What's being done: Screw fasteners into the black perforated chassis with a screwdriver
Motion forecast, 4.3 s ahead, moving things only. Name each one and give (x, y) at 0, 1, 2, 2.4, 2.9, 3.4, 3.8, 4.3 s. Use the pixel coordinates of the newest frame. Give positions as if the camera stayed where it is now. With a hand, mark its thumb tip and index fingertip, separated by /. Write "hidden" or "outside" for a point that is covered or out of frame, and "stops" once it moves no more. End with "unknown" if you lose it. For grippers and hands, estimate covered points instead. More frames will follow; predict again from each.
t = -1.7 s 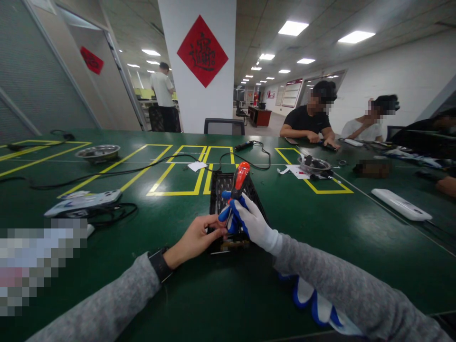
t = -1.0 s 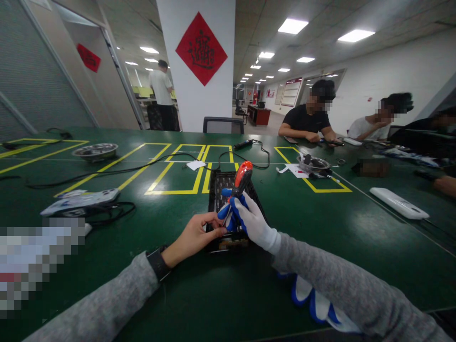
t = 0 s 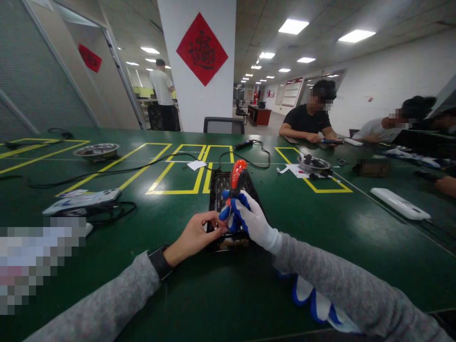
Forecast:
red and black screwdriver: (235, 187) (240, 188) (239, 187) (238, 188) (239, 188) (238, 189) (260, 166) (282, 219)
left hand: (228, 229)/(224, 228) (227, 227)/(227, 229) (226, 228)/(228, 230) (227, 230)/(225, 232) (228, 232)/(225, 229) (225, 228)/(228, 229) (217, 202)/(216, 188) (211, 207)/(217, 194)
right hand: (235, 200)/(226, 195) (237, 198)/(229, 190) (236, 198)/(228, 190) (236, 198)/(229, 189) (236, 198)/(229, 189) (235, 198)/(229, 191) (249, 172)/(239, 164) (283, 210)/(270, 205)

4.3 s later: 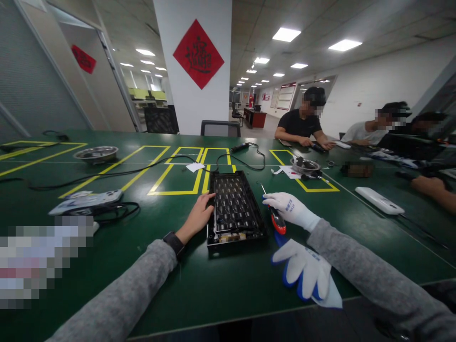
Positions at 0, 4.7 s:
left hand: (210, 206)/(216, 195) (243, 201)/(247, 201)

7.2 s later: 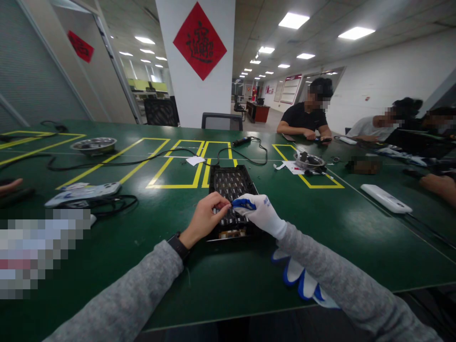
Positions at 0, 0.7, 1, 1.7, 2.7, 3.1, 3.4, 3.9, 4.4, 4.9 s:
red and black screwdriver: hidden (261, 197) (261, 197) (261, 197) (263, 206) (267, 209) (269, 190) (262, 178) (257, 178) (256, 177)
left hand: (229, 205)/(230, 207) (225, 199)/(230, 206) (224, 198)/(230, 205) (224, 198)/(230, 206) (225, 199)/(230, 211) (225, 199)/(229, 209) (224, 199)/(229, 209) (242, 212)/(240, 208) (240, 212)/(241, 212) (240, 213)/(242, 215)
right hand: (236, 209)/(234, 205) (243, 221)/(240, 219) (241, 222)/(238, 221) (238, 221)/(238, 218) (267, 201)/(257, 196) (271, 200)/(259, 200) (266, 187)/(261, 181) (259, 187)/(254, 178) (255, 189)/(246, 180) (253, 189)/(244, 182)

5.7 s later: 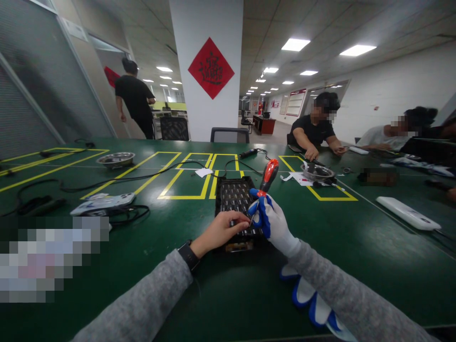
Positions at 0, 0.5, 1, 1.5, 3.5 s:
left hand: (248, 223)/(252, 224) (241, 214)/(246, 232) (241, 212)/(241, 235) (247, 221)/(244, 228) unknown

